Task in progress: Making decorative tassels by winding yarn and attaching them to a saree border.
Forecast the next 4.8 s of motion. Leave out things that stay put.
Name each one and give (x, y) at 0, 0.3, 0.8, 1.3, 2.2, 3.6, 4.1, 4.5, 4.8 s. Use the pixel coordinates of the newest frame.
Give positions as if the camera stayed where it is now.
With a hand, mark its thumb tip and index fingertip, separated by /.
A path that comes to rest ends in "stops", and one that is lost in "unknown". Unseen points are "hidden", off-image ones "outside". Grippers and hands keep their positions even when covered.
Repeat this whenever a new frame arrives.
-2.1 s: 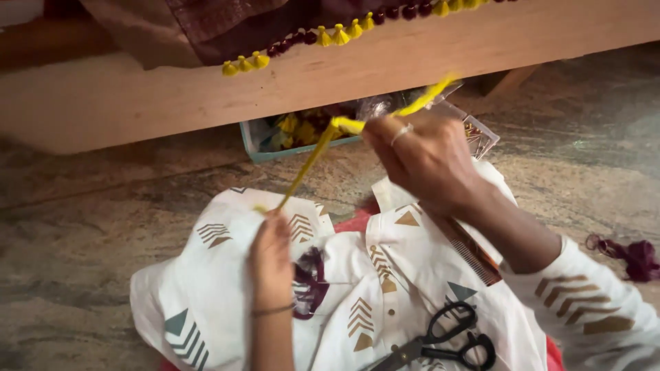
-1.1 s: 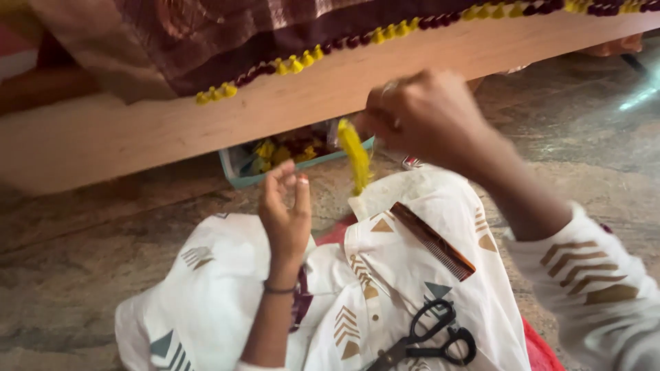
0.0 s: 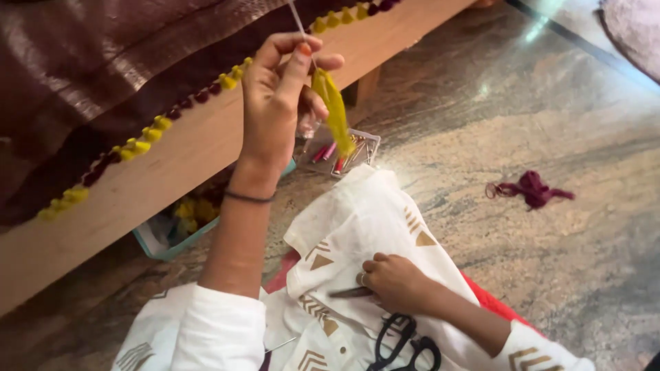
yellow thread bundle: (333, 110) (387, 181) (364, 231) (362, 236) (355, 240) (347, 230) (348, 236) (348, 231) (348, 230)
brown comb: (363, 292) (457, 165) (424, 185) (395, 204) hidden hidden (370, 216) (365, 238) (374, 228)
left hand: (304, 56)/(320, 53) (349, 217)/(357, 220) (327, 276)/(332, 277) (324, 283)/(330, 277) (311, 280)/(313, 266) (309, 277)/(309, 266) stops
right hand: (372, 292)/(368, 285) (443, 183)/(438, 177) (389, 236)/(379, 227) (390, 198)/(394, 198) (409, 194)/(400, 180) (392, 218)/(389, 212) (396, 217)/(395, 210) (391, 260)/(374, 242) (414, 214)/(413, 210)

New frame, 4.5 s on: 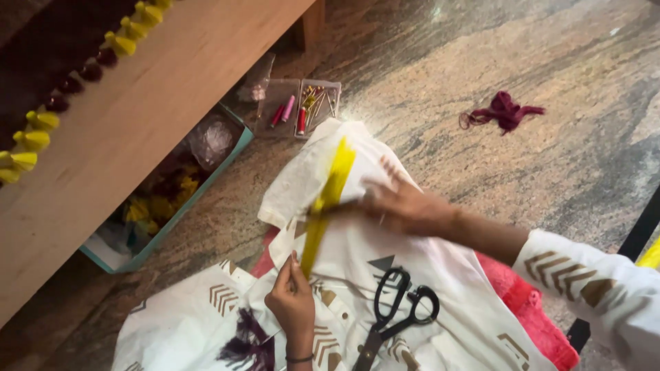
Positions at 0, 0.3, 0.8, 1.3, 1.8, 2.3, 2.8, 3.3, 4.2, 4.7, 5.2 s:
yellow thread bundle: (326, 206) (326, 204) (326, 209) (337, 197) (312, 242) (292, 257) (279, 249) (254, 267) (188, 275) (106, 362) (103, 339)
sewing needle: hidden hidden hidden hidden (274, 198) (249, 186) (216, 153) (141, 158) (71, 285) (50, 324) (38, 327)
brown comb: (345, 210) (354, 198) (369, 174) (399, 264) (411, 275) (411, 275) (411, 275) (411, 275) (411, 275) hidden hidden
left hand: (294, 264)/(291, 253) (295, 263)/(292, 253) (294, 265)/(290, 255) (287, 233)/(296, 225) (326, 241)/(339, 232) (237, 249)/(235, 207) (248, 227)/(256, 213) (206, 227)/(208, 203) outside outside outside
right hand: (378, 227)/(356, 213) (393, 173)/(391, 168) (395, 172)/(388, 162) (381, 229)/(370, 221) (267, 194)/(261, 190) (223, 171)/(215, 156) (210, 174)/(210, 178) (130, 171)/(139, 178) (122, 248)/(66, 245) (66, 330)/(60, 323) (56, 329)/(50, 323)

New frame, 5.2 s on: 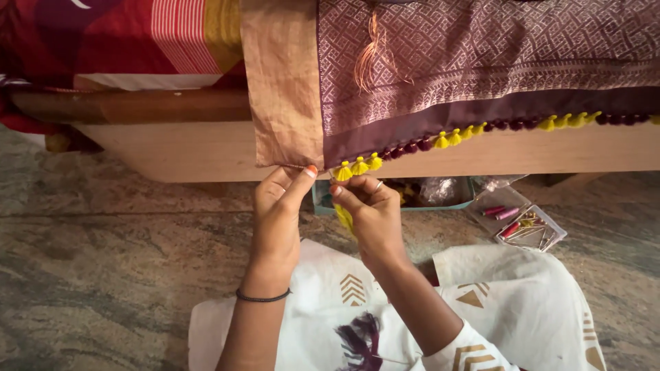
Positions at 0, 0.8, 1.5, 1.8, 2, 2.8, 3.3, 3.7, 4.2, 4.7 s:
maroon saree with tasselled border: (454, 62) (454, 62) (454, 62) (454, 62) (454, 62) (454, 62) (454, 62) (465, 63) (470, 63) (470, 61)
left hand: (310, 169)/(316, 168) (319, 171)/(326, 172) (320, 171)/(326, 169) (321, 169)/(327, 167) (322, 169)/(329, 167) (322, 168)/(328, 168) (326, 167)/(327, 173) (325, 165)/(325, 176) (326, 166)/(331, 171) (317, 147)/(325, 174)
right hand: (336, 189)/(337, 184) (332, 184)/(330, 174) (341, 185)/(343, 180) (338, 186)/(339, 180) (340, 186)/(340, 178) (339, 186)/(338, 176) (340, 188)/(351, 174) (342, 189)/(347, 188) (353, 173)/(374, 152) (329, 176)/(327, 173)

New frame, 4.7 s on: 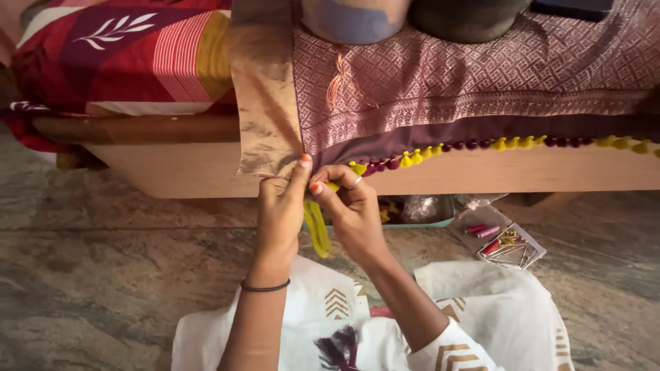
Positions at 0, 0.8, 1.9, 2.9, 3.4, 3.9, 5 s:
yellow thread bundle: (317, 227) (318, 236) (327, 228) (321, 120) (324, 133) (327, 145) (325, 204)
maroon saree with tasselled border: (433, 88) (441, 83) (441, 87) (415, 84) (394, 83) (410, 78) (436, 76)
left hand: (303, 161)/(311, 184) (301, 154)/(305, 185) (310, 173)/(317, 151) (308, 187)/(329, 171) (305, 182)/(324, 170) (314, 175)/(306, 158) (315, 189)/(314, 178)
right hand: (314, 187)/(313, 184) (319, 179)/(319, 177) (312, 145)/(315, 142) outside unknown

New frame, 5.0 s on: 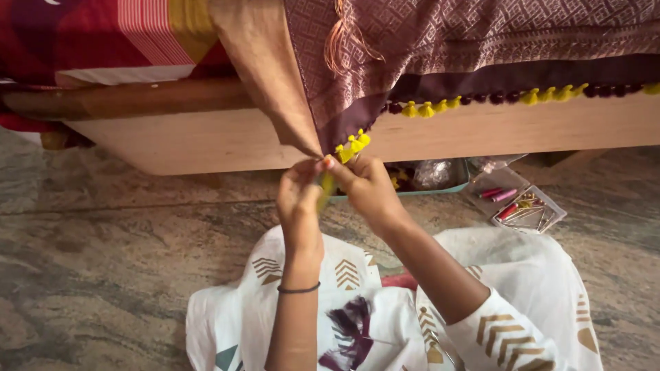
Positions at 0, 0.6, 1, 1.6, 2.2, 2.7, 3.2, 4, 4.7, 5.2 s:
yellow thread bundle: (327, 185) (332, 190) (332, 191) (333, 196) (339, 209) (328, 197) (332, 208) (345, 226) (341, 225) (329, 209)
brown comb: (503, 351) (503, 351) (491, 345) (433, 204) (412, 202) (373, 176) (373, 192) (404, 214) (431, 348) (431, 348)
maroon saree with tasselled border: (443, 36) (405, 70) (444, 65) (446, 62) (453, 66) (462, 36) (459, 51) (458, 61) (452, 64) (442, 70)
left hand: (316, 171)/(314, 159) (312, 157)/(321, 157) (312, 161)/(322, 161) (316, 159)/(326, 162) (320, 166)/(328, 165) (320, 162)/(326, 160) (319, 169)/(326, 172) (326, 176)/(337, 183) (331, 204)/(342, 200) (318, 193)/(329, 195)
right hand: (327, 161)/(323, 176) (440, 276)/(445, 269) (445, 340)/(467, 344) (443, 215)/(423, 189) (414, 206)/(417, 196) (372, 199)/(352, 179) (385, 201)/(367, 188) (366, 205)/(359, 207) (335, 193)/(327, 192) (329, 199)/(322, 205)

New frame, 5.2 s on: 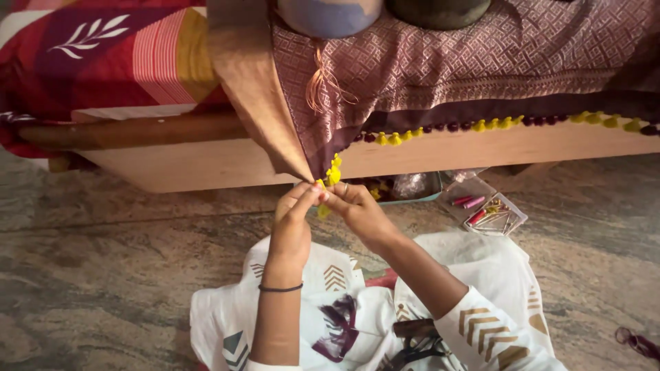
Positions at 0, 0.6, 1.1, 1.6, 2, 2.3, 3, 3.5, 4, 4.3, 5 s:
yellow thread bundle: (324, 204) (330, 214) (332, 204) (305, 183) (305, 183) (305, 183) (305, 183) (305, 183) (296, 165) (300, 174) (304, 185)
maroon saree with tasselled border: (428, 77) (433, 77) (431, 72) (444, 79) (415, 78) (430, 79) (437, 71) (420, 63) stops
pink plastic container: (329, 16) (329, 16) (329, 16) (329, 16) (329, 16) (319, 9) outside outside stops
left hand: (314, 189)/(324, 191) (318, 181)/(322, 183) (328, 194)/(324, 186) (239, 147)/(204, 136) (202, 14)/(190, 23) outside outside (238, 139)/(231, 129) (261, 143)/(261, 140) (269, 143)/(277, 139) (290, 148)/(297, 143)
right hand: (323, 196)/(316, 201) (330, 195)/(322, 183) (321, 180)/(330, 201) (345, 177)/(347, 166) outside unknown

